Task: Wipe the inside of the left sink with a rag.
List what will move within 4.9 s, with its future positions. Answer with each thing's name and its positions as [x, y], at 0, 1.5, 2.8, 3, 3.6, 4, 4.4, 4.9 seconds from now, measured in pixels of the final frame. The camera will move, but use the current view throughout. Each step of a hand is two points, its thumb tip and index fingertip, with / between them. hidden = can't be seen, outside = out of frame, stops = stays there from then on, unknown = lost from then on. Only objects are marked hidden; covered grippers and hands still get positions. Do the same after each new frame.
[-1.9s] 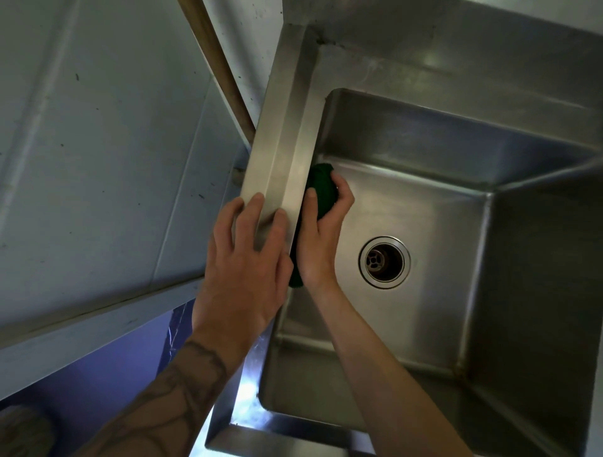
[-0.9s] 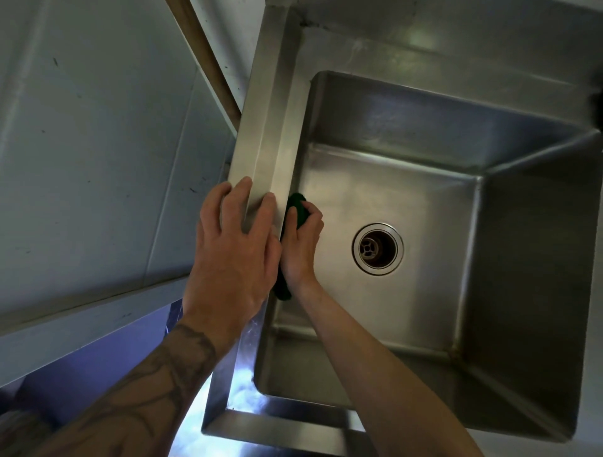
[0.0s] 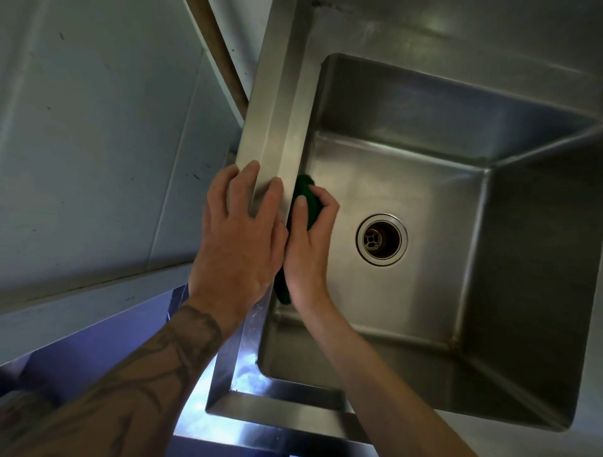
dark green rag: [305, 203] [296, 241] [278, 313] [286, 324] [289, 320] [295, 336] [296, 340] [301, 346]
left hand: [282, 212]/[266, 179] [277, 207]/[264, 180] [266, 224]/[253, 197] [246, 333]/[224, 300] [253, 359]/[224, 328] stops
right hand: [301, 202]/[306, 191] [286, 236]/[290, 231] [275, 302]/[277, 293] [286, 324]/[278, 311] [277, 313]/[282, 304] [283, 336]/[279, 324] [286, 343]/[282, 333] [294, 354]/[285, 337]

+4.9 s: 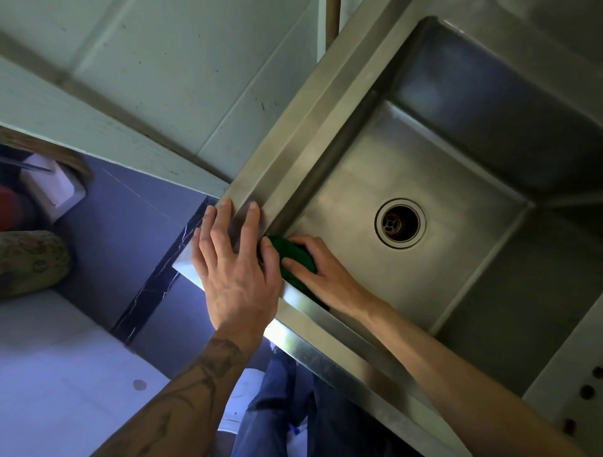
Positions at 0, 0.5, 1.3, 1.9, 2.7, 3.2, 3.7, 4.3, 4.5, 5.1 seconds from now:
dark green rag: [294, 260] [301, 267] [310, 276] [324, 288] [357, 307] [370, 320] [368, 314] [368, 319] [371, 318] [381, 329]
left hand: [258, 236]/[244, 206] [260, 234]/[244, 206] [261, 236]/[245, 207] [263, 236]/[246, 208] [331, 288]/[316, 259] [331, 291]/[317, 264] [331, 292]/[320, 265] [330, 291]/[316, 263] stops
right hand: [286, 262]/[284, 249] [300, 265]/[299, 254] [311, 273]/[308, 260] [326, 290]/[323, 277] [350, 304]/[346, 293] [368, 320]/[361, 309] [366, 314]/[363, 308] [369, 316]/[365, 306] [375, 318]/[370, 308] [386, 327]/[381, 319]

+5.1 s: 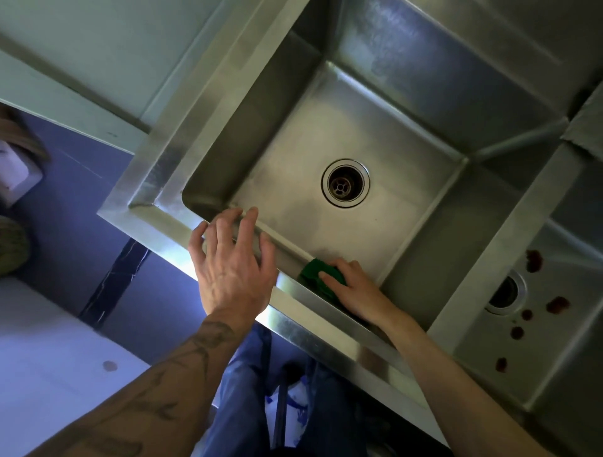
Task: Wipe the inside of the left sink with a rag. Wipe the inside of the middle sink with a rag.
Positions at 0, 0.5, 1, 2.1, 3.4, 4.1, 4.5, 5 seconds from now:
dark green rag: [320, 278] [337, 290] [339, 289] [395, 274] [407, 274] [412, 271] [423, 262] [413, 264]
left hand: [255, 232]/[246, 215] [256, 233]/[247, 214] [261, 236]/[250, 218] [408, 260]/[394, 255] [413, 259]/[399, 266] [418, 256]/[407, 262] [430, 248]/[422, 252] [419, 248]/[408, 253]
right hand: [324, 275]/[322, 269] [338, 287]/[335, 286] [345, 292]/[337, 285] [487, 295]/[504, 278] [482, 268]/[508, 251] stops

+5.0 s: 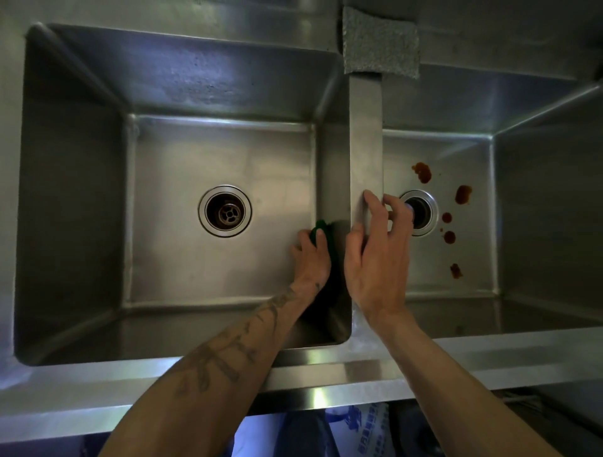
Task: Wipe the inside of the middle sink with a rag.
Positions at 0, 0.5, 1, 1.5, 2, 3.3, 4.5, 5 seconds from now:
dark green rag: [324, 245] [327, 224] [332, 187] [331, 183] [326, 188] [327, 148] [331, 107] [333, 90]
left hand: [318, 229]/[316, 237] [321, 208]/[320, 216] [328, 177]/[326, 177] [326, 175]/[324, 173] [322, 175]/[321, 181] [323, 132]/[318, 133] [326, 96]/[325, 97] [325, 93]/[323, 87]

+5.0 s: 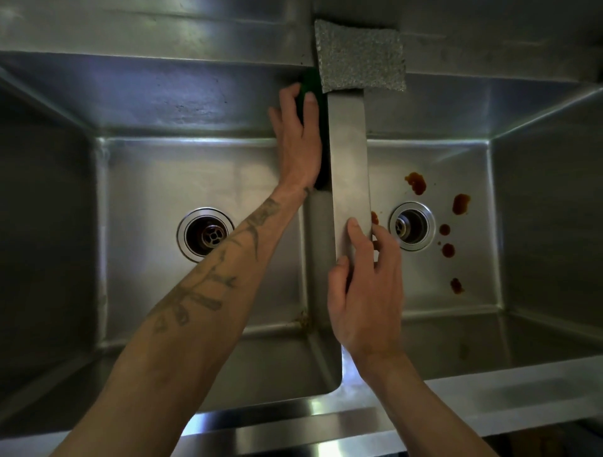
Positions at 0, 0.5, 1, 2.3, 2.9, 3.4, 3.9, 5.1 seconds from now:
dark green rag: [313, 106] [299, 201] [304, 287] [487, 212] [376, 176] [365, 178] [370, 186] [364, 176]
left hand: [304, 109]/[302, 101] [305, 191]/[299, 185] [308, 282]/[302, 278] [493, 167]/[494, 184] [368, 185]/[361, 166] [375, 190]/[356, 169] stops
right hand: [342, 257]/[353, 224] [345, 255]/[355, 225] [344, 255]/[355, 224] [474, 213]/[479, 181] [394, 171]/[395, 156] [358, 191]/[365, 165] [376, 197]/[387, 176] [341, 181]/[354, 157]

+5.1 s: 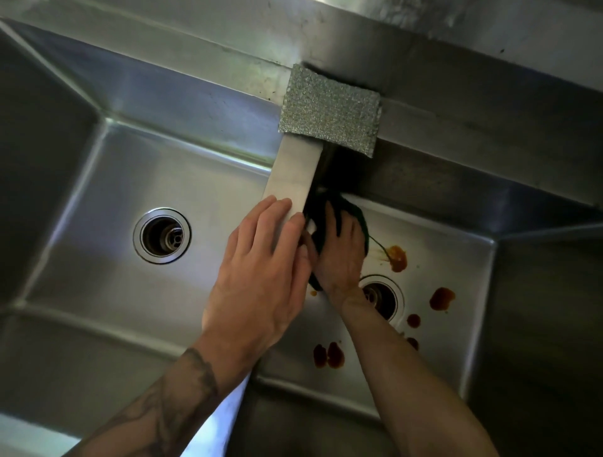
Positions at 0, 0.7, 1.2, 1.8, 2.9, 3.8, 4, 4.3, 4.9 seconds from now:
dark green rag: [337, 231] [358, 234] [345, 233] [334, 255] [322, 235] [317, 268] [350, 245] [320, 282] [342, 244]
left hand: [298, 244]/[291, 219] [276, 278]/[279, 232] stops
right hand: [309, 228]/[334, 208] [353, 225]/[367, 216] [335, 223]/[351, 212] [323, 253]/[331, 234] [311, 227]/[322, 212] [302, 264]/[312, 243] [341, 242]/[352, 225] [310, 286]/[315, 260] [333, 242]/[347, 225]

